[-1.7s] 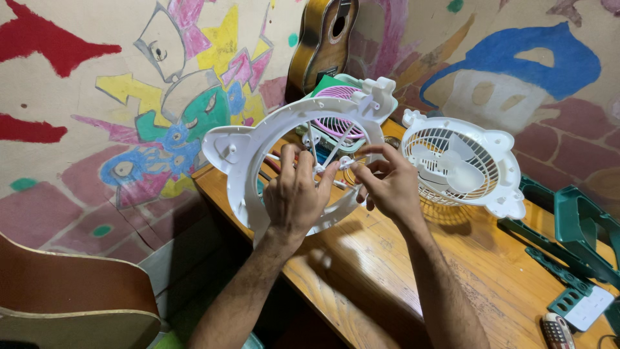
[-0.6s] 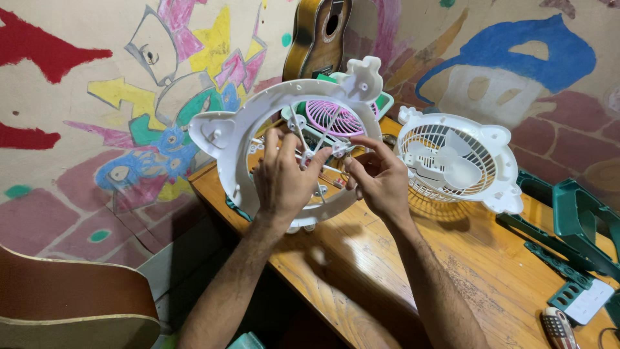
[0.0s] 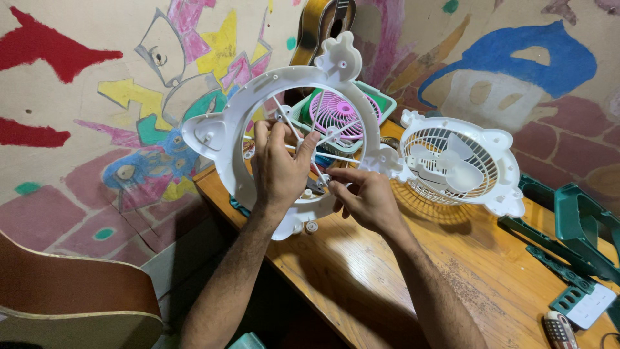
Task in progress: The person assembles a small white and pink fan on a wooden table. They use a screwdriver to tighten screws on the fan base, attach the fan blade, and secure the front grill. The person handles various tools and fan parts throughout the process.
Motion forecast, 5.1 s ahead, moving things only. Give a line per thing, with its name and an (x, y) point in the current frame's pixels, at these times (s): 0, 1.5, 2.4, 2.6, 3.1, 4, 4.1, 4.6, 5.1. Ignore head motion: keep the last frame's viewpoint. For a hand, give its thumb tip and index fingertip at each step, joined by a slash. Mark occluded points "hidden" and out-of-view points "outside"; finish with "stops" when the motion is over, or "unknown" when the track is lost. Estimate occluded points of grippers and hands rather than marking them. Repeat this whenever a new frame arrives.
white cat-shaped fan front grill: (302, 150) (307, 148) (304, 143) (297, 143) (325, 154) (386, 208) (392, 208) (382, 232) (401, 258)
left hand: (319, 133)/(295, 140) (319, 137)/(299, 143) (308, 151)/(301, 149) (300, 151)/(296, 149) (322, 177)/(311, 164) (394, 179)/(384, 161) (381, 206)/(382, 178) (377, 305)/(362, 265) outside/(402, 313)
right hand: (332, 186)/(327, 175) (333, 181)/(334, 170) (392, 149)/(409, 130) (383, 145)/(374, 127) (413, 165)/(401, 135) (475, 218)/(460, 185) (468, 230)/(456, 197) (441, 310)/(425, 269) (458, 340)/(443, 310)

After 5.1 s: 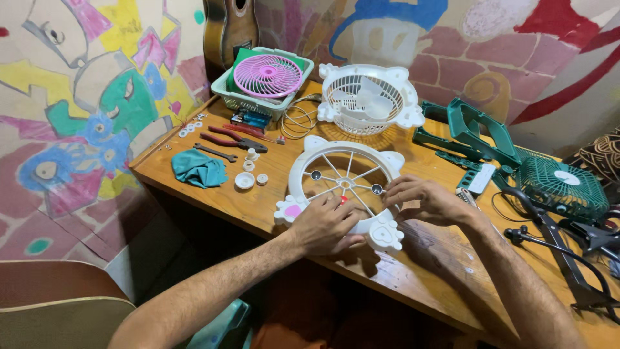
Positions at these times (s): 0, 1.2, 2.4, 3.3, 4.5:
screwdriver with red and checkered handle: (468, 199) (468, 199) (488, 205) (617, 192) outside
metal screwdriver shaft: hidden (492, 240) hidden (569, 206) (564, 174)
left hand: (363, 242)/(355, 217) (328, 187)/(328, 176) (454, 230)/(450, 222) (573, 222)/(559, 228) (536, 182)/(531, 190)
right hand: (399, 223)/(384, 205) (361, 213)/(354, 196) (478, 215)/(492, 205) (609, 189)/(616, 188) outside

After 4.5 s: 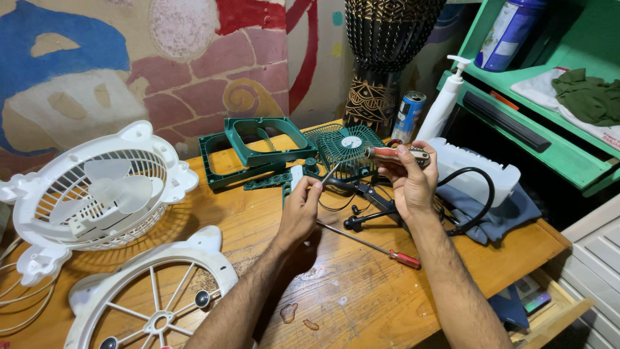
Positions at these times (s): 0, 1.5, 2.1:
screwdriver with red and checkered handle: (397, 154) (343, 189) (335, 191)
metal screwdriver shaft: (327, 175) (280, 171) (287, 172)
left hand: (319, 185)/(321, 191) (280, 169)/(288, 167) (295, 176)/(303, 173)
right hand: (405, 149)/(412, 146) (343, 188)/(342, 178) (341, 188)/(335, 184)

